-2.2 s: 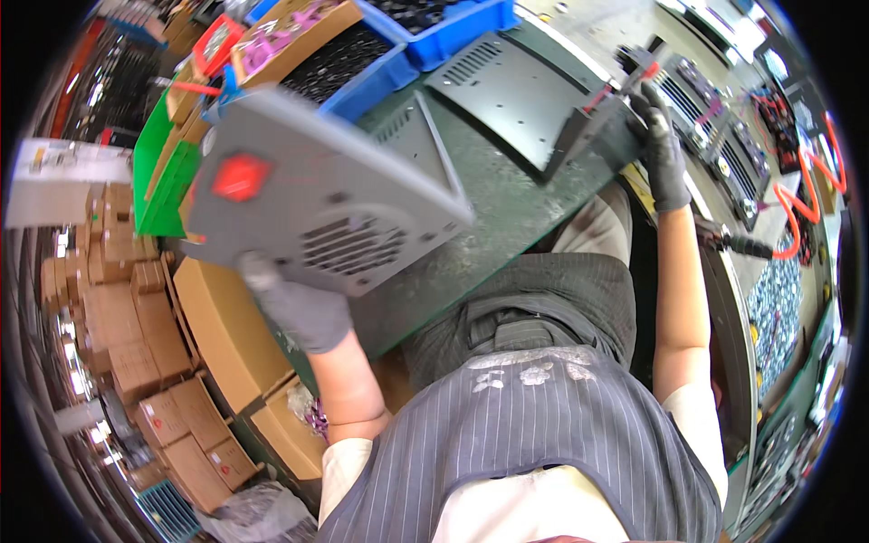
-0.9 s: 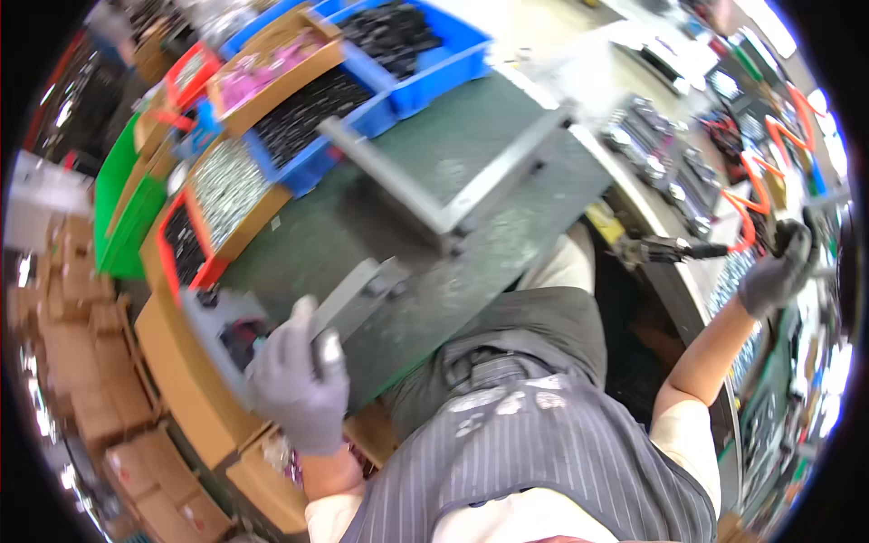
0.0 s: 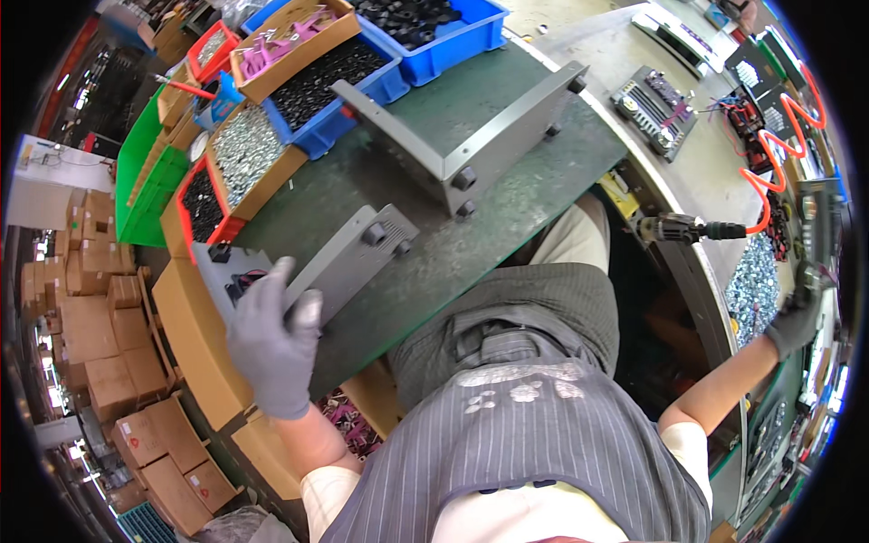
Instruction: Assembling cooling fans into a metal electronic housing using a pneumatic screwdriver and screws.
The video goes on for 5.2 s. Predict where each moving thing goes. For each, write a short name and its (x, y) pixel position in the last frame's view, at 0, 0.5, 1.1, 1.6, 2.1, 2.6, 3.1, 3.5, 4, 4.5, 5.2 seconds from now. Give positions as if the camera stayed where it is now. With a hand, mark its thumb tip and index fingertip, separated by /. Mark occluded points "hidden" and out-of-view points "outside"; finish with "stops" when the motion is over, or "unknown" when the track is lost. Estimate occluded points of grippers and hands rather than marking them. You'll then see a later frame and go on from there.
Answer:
grey metal housing with fan: (482, 149) (482, 149) (482, 149) (482, 149) (482, 149) (494, 131) (475, 142) (479, 142) (486, 142) (473, 151) (473, 151)
dark front panel with circuit board: (816, 238) (364, 98) (339, 146) (325, 143) (325, 148) (331, 154) stops
dark front panel with circuit board: (654, 111) (654, 111) (654, 111) (654, 111) (654, 111) (654, 111) (641, 96) (552, 48) (516, 52) (511, 61) (511, 61)
pneumatic screwdriver: (679, 229) (679, 229) (679, 229) (679, 229) (679, 229) (679, 229) (679, 229) (679, 229) (679, 229) (679, 229) (651, 215)
left hand: (309, 291)/(280, 268) (322, 293)/(294, 291) (329, 290)/(295, 301) (323, 291)/(288, 311) (325, 287)/(294, 286) (515, 137)/(516, 73) (483, 151)/(484, 105) (487, 152)/(481, 122) (497, 159)/(487, 126) (340, 74)/(334, 50) (219, 228)/(209, 214)
right hand: (814, 275)/(810, 262) (491, 56)/outside (366, 169)/(367, 147) (365, 173)/(366, 156) (360, 185)/(358, 161) (809, 235)/(807, 222) (667, 126)/(661, 124) (568, 47)/(556, 15) (532, 68)/(525, 78) (613, 89)/(598, 103) (677, 236)/(665, 215)

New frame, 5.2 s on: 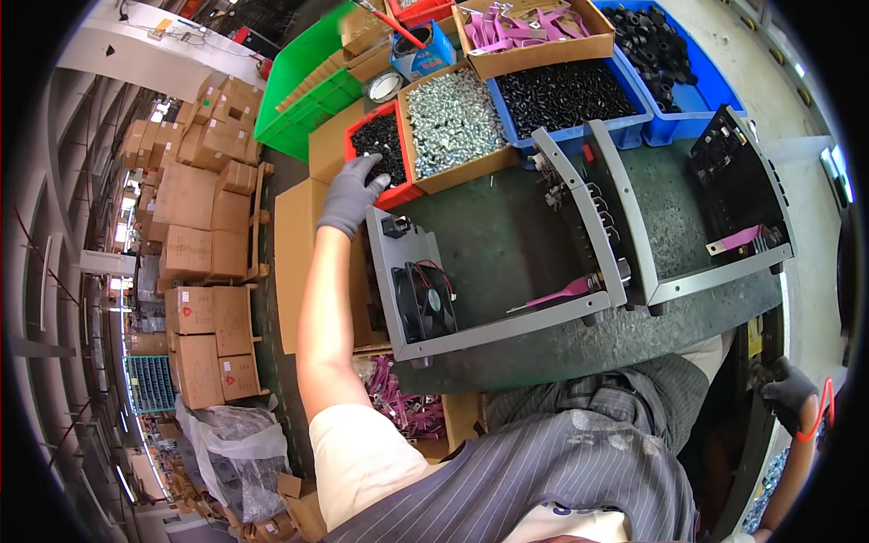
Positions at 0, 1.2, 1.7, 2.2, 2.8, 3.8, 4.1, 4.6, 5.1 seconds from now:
grey metal housing with fan: (693, 271) (693, 271) (693, 271) (693, 271) (693, 271) (712, 256) (708, 255) (714, 266) (714, 266)
dark front panel with circuit board: (740, 183) (740, 183) (740, 183) (740, 183) (740, 183) (752, 180) (757, 181) (771, 192) (771, 192)
pneumatic screwdriver: (771, 387) (779, 460) (751, 416) (760, 428) (754, 423) hidden hidden hidden (768, 421)
handful of small black screws: (376, 163) (403, 147) (665, 319) (689, 328) (689, 324) hidden hidden hidden (685, 317)
left hand: (387, 176)/(379, 156) (385, 106)/(420, 92) (671, 288)/(686, 293) (702, 304)/(713, 313) (703, 306)/(711, 321) (765, 235)/(747, 230) (764, 239)/(745, 238) (765, 293)/(760, 284) (692, 299)/(709, 297)
right hand: (770, 392)/(772, 367) (726, 452)/(735, 409) (705, 411)/(689, 382) (707, 453)/(705, 394) (703, 452)/(704, 398) (777, 401)/(766, 356) (771, 391)/(765, 348) (760, 413)/(764, 360) (709, 455)/(712, 388)

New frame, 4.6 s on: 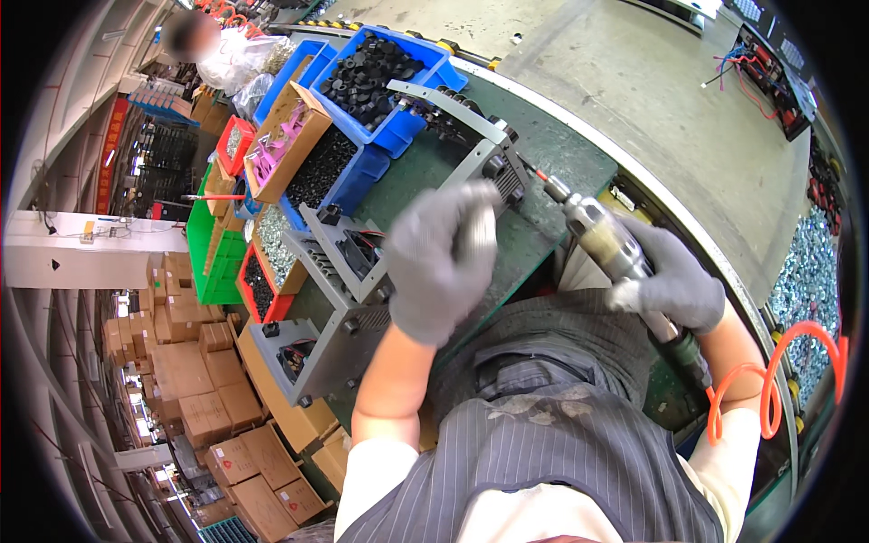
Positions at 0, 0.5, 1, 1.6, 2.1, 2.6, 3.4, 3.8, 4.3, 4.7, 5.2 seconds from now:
grey metal housing with fan: (414, 224) (414, 224) (414, 224) (414, 224) (435, 229) (429, 226) (429, 226) (429, 226) (429, 226) (429, 226) (439, 227)
pneumatic screwdriver: (622, 258) (598, 326) (593, 327) (604, 279) (605, 253) (612, 254) (588, 332) (587, 337) (593, 330) (608, 262) (604, 254)
left hand: (485, 205)/(487, 198) (494, 248)/(514, 232) (489, 248)/(515, 245) (516, 290)/(493, 235) (476, 212)/(462, 201) (467, 178)/(447, 159) (479, 245)/(489, 276) (500, 250)/(500, 277) (502, 251)/(500, 276) (477, 225)/(439, 166) (463, 229)/(455, 219)
right hand: (614, 304)/(600, 244) (602, 376)/(582, 305) (598, 375)/(574, 307) (605, 320)/(588, 267) (602, 282)/(586, 237) (604, 287)/(594, 240) (593, 384)/(574, 313) (593, 388)/(576, 318) (606, 377)/(574, 317) (608, 296)/(602, 216) (601, 284)/(591, 205)

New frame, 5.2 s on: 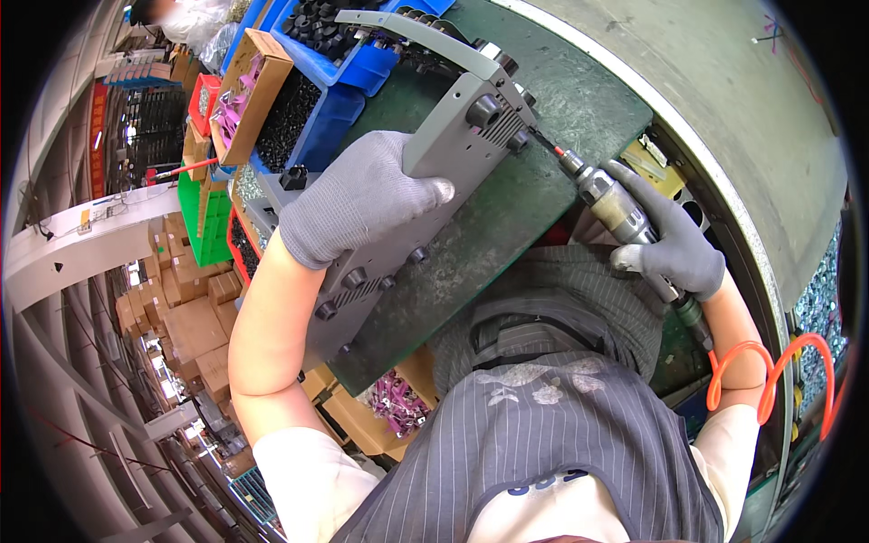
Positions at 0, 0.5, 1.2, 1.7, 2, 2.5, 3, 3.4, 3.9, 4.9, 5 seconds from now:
grey metal housing with fan: (333, 326) (333, 326) (333, 326) (333, 326) (333, 326) (333, 326) (333, 326) (333, 326) (333, 326) (318, 340) (318, 340)
grey metal housing with fan: (421, 187) (437, 186) (429, 189) (438, 187) stops
dark front panel with circuit board: (265, 224) (265, 224) (265, 224) (265, 224) (265, 224) (265, 224) (265, 224) (265, 224) (265, 224) (311, 238) (312, 237)
dark front panel with circuit board: (428, 41) (464, 57) (442, 45) (495, 27) stops
pneumatic screwdriver: (627, 224) (624, 240) (628, 238) (620, 270) (586, 317) (512, 362) (488, 374) (493, 378) (489, 367) (470, 342) (470, 341)
handful of small black screws: hidden hidden hidden hidden (453, 293) (418, 307) (405, 317) (407, 324) (399, 315) hidden hidden
left hand: (450, 192)/(442, 176) (451, 204)/(449, 186) (454, 182)/(418, 159) (454, 216)/(463, 185) (446, 278)/(467, 262) (397, 291)/(426, 275) (386, 298)/(421, 292) (389, 304)/(430, 303) (382, 299)/(421, 296) (346, 319)/(340, 289) (347, 319)/(342, 291)
right hand: (621, 262)/(616, 160) (623, 286)/(619, 186) (616, 283)/(620, 189) (621, 306)/(606, 254) (588, 362)/(571, 290) (515, 416)/(505, 346) (489, 425)/(479, 357) (500, 427)/(482, 363) (491, 409)/(473, 343) (468, 376)/(464, 319) (470, 380)/(466, 321)

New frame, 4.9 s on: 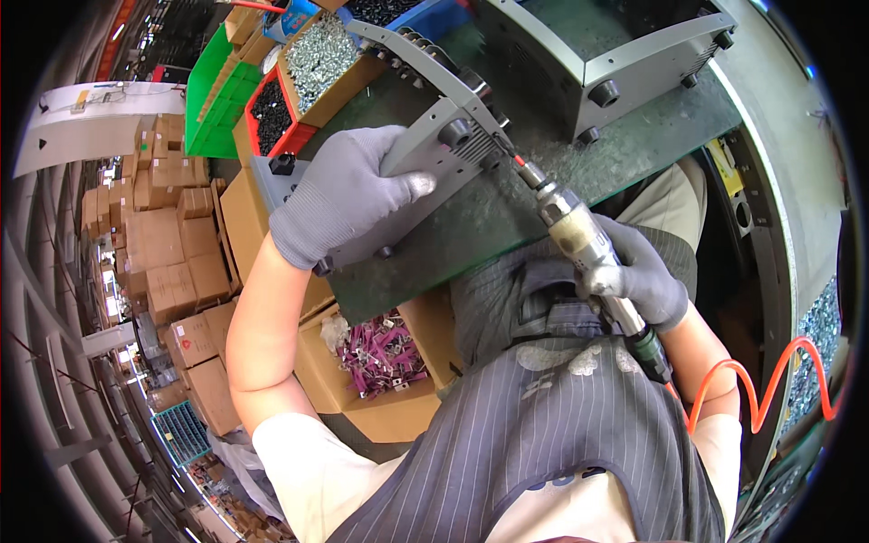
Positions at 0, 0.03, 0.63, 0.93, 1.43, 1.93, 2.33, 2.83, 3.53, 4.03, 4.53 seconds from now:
grey metal housing with fan: (387, 197) (391, 194) (429, 188) (445, 176) (445, 176) (445, 176) (445, 176) (445, 176) (445, 176) (437, 178) (413, 189)
dark front panel with circuit board: (432, 71) (436, 68) (472, 59) stops
pneumatic screwdriver: (588, 251) (593, 248) (619, 252) (626, 256) (639, 270) (632, 292) (634, 298) (633, 296) (636, 251) stops
left hand: (433, 183)/(429, 149) (437, 183)/(434, 151) (468, 185)/(472, 153) (437, 152)/(427, 121) (518, 189)/(548, 184) (513, 183)/(537, 182) (506, 174)/(520, 208) (528, 169)/(534, 190) (449, 103)/(437, 104) (473, 102)/(439, 135) (486, 172)/(482, 168)
right hand: (599, 282)/(566, 232) (607, 285)/(571, 233) (616, 286)/(594, 223) (624, 299)/(603, 227) (654, 321)/(613, 254) (652, 345)/(604, 276) (661, 357)/(604, 292) (665, 356)/(595, 285) (650, 312)/(604, 230) (651, 292)/(599, 229) (632, 314)/(614, 227)

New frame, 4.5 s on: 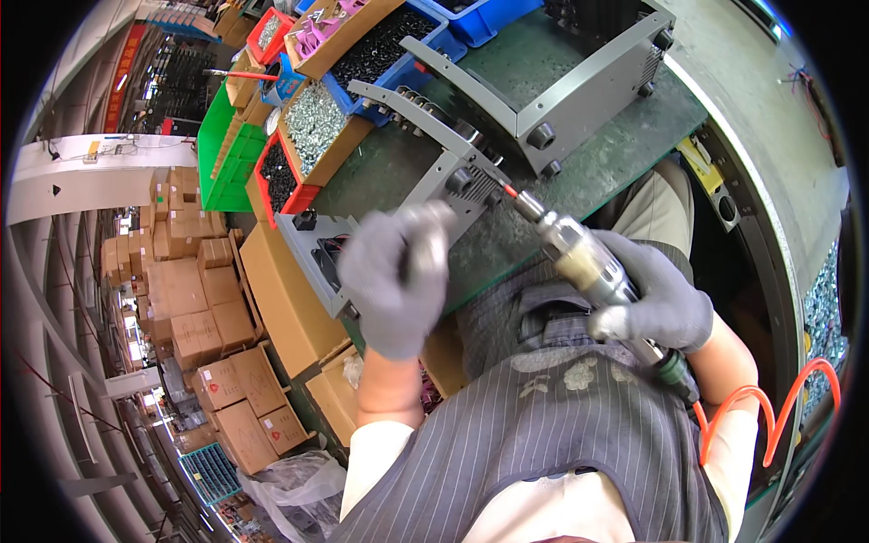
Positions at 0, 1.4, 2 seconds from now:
pneumatic screwdriver: (595, 271) (610, 303) (597, 271)
left hand: (447, 228)/(446, 223) (493, 214)/(528, 216) (402, 181)/(412, 173)
right hand: (595, 333)/(578, 253) (623, 355)/(589, 287) (595, 312)/(585, 220)

